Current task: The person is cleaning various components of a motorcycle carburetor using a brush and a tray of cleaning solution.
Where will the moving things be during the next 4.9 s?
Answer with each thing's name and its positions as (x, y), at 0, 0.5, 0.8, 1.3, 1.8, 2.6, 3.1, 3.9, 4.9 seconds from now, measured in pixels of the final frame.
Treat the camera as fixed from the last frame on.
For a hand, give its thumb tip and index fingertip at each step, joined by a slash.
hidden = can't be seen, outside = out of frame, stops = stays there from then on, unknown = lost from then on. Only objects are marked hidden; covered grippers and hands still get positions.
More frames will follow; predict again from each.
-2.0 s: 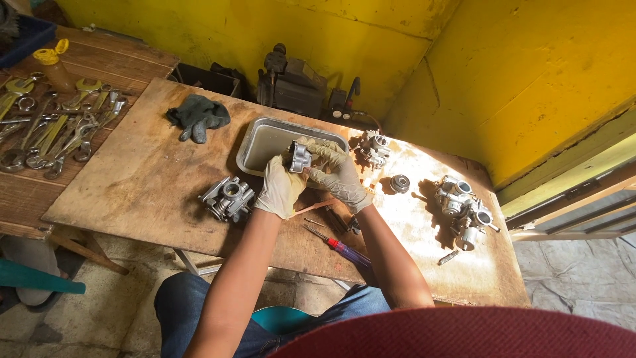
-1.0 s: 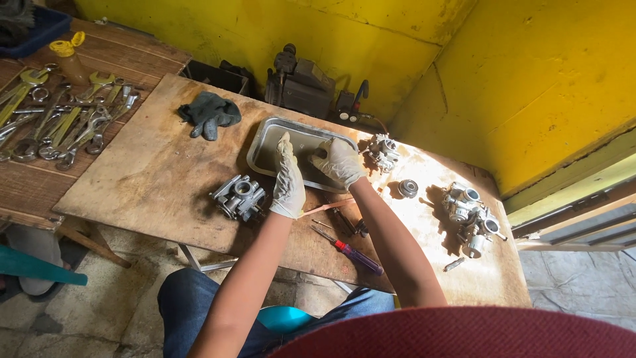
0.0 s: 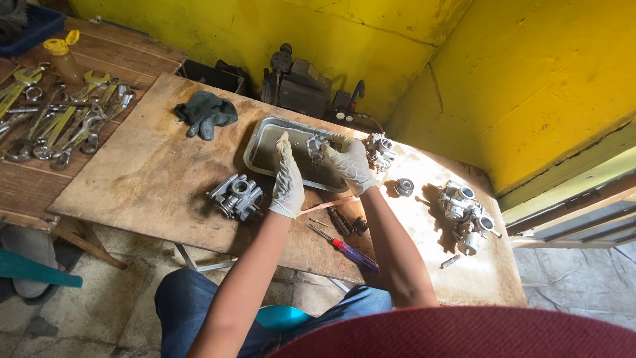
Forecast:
small silver carburetor float bowl: (317, 147) (334, 155) (375, 169) (382, 214) stops
left hand: (296, 162)/(286, 140) (300, 161)/(286, 141) (297, 154)/(289, 138) (302, 160)/(292, 142) (289, 141)/(292, 126) (208, 120)/(227, 107) (202, 150)/(205, 126) (193, 153)/(205, 138) (185, 153)/(197, 140)
right hand: (318, 144)/(320, 136) (335, 152)/(335, 148) (380, 166)/(378, 163) (394, 186)/(395, 185) (341, 184)/(341, 177) (296, 199)/(296, 186) (276, 193)/(286, 184) (285, 184)/(297, 182) (306, 171)/(319, 156)

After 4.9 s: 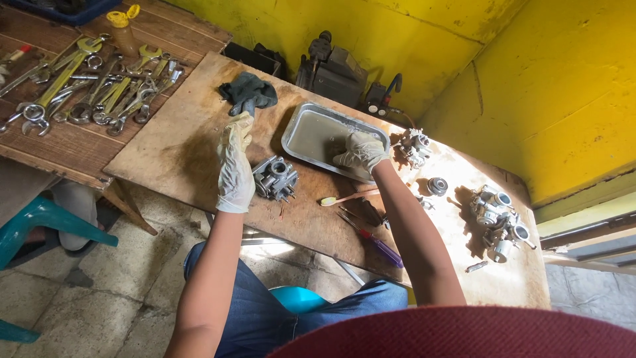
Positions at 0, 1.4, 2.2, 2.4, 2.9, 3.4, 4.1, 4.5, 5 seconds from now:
dark round carburetor cap: hidden (349, 155) (358, 156) (360, 166) (378, 160) (415, 202) (404, 202) stops
left hand: (234, 130)/(246, 118) (246, 145)/(240, 116) (247, 142)/(241, 122) (227, 131)/(248, 116) (219, 133)/(245, 121) (228, 139)/(253, 131) (225, 143)/(251, 132) (225, 140)/(254, 131) (213, 144)/(250, 132)
right hand: (339, 159)/(354, 146) (344, 148)/(348, 131) (360, 150)/(358, 142) (364, 160)/(361, 153) (383, 152)/(384, 148) (412, 178)/(416, 179) (416, 193)/(409, 192) (411, 196)/(403, 193) (390, 193)/(387, 183)

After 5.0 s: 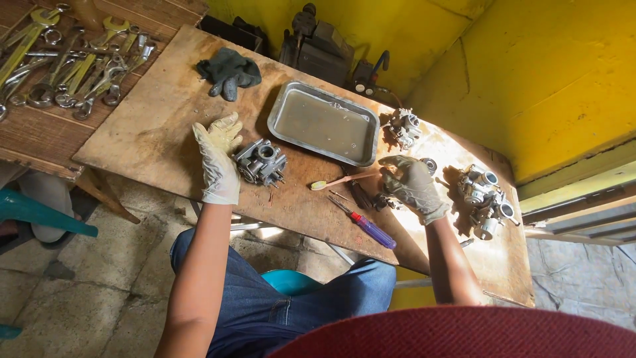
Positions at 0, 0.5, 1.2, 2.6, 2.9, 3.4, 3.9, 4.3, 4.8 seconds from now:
left hand: (193, 127)/(233, 113) (198, 124)/(235, 113) (204, 129)/(238, 117) (213, 130)/(240, 120) stops
right hand: (381, 175)/(378, 164) (352, 171)/(349, 162) (332, 147)/(331, 136) (298, 123)/(293, 111) (283, 126)/(279, 118) (309, 141)/(306, 134) (341, 151)/(339, 143) (340, 151)/(331, 147) (344, 118)/(337, 111)

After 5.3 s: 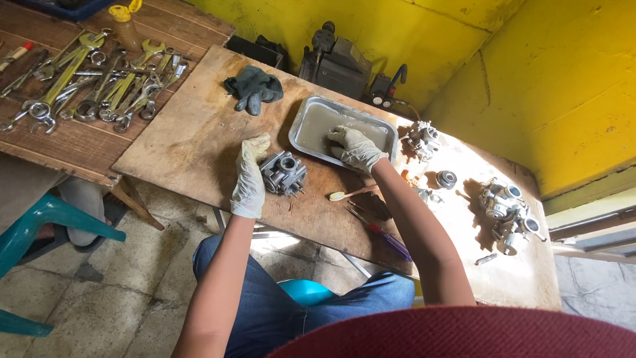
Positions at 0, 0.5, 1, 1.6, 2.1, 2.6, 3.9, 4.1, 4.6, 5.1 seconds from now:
right hand: (328, 150)/(322, 139) (319, 145)/(319, 130) (340, 155)/(333, 151) (358, 148)/(355, 141) (360, 160)/(352, 158) (358, 159)/(351, 154) (358, 162)/(351, 159) (346, 164)/(337, 159) (333, 131)/(322, 125) (307, 131)/(307, 127)

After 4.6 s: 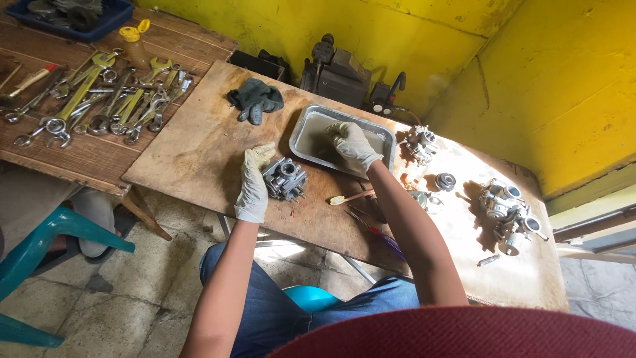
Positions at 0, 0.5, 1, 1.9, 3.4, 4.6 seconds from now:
left hand: (245, 151)/(272, 141) (247, 149)/(271, 141) (245, 152)/(270, 142) (248, 150)/(271, 142) (245, 152)/(272, 141) (261, 153)/(281, 146)
right hand: (332, 137)/(321, 131) (307, 138)/(307, 134) (317, 157)/(312, 157) (357, 161)/(354, 157) (348, 166)/(343, 153) (305, 192)/(292, 181)

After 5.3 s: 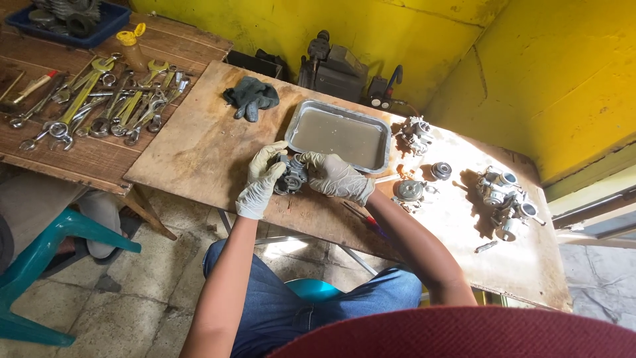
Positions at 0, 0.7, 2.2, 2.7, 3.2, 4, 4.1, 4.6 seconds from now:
grey metal carburetor body: (288, 174) (278, 171) (280, 152) (322, 131) (320, 131) (329, 130) (327, 132) (340, 118)
left hand: (289, 163)/(287, 145) (263, 153)/(278, 148) (256, 149)/(275, 143) stops
right hand: (310, 182)/(297, 171) (331, 172)/(324, 163) (291, 169)/(296, 134) (316, 134)/(329, 124) (317, 137)/(330, 127) (331, 144)/(337, 123) (331, 144)/(335, 122) (349, 121)/(352, 119)

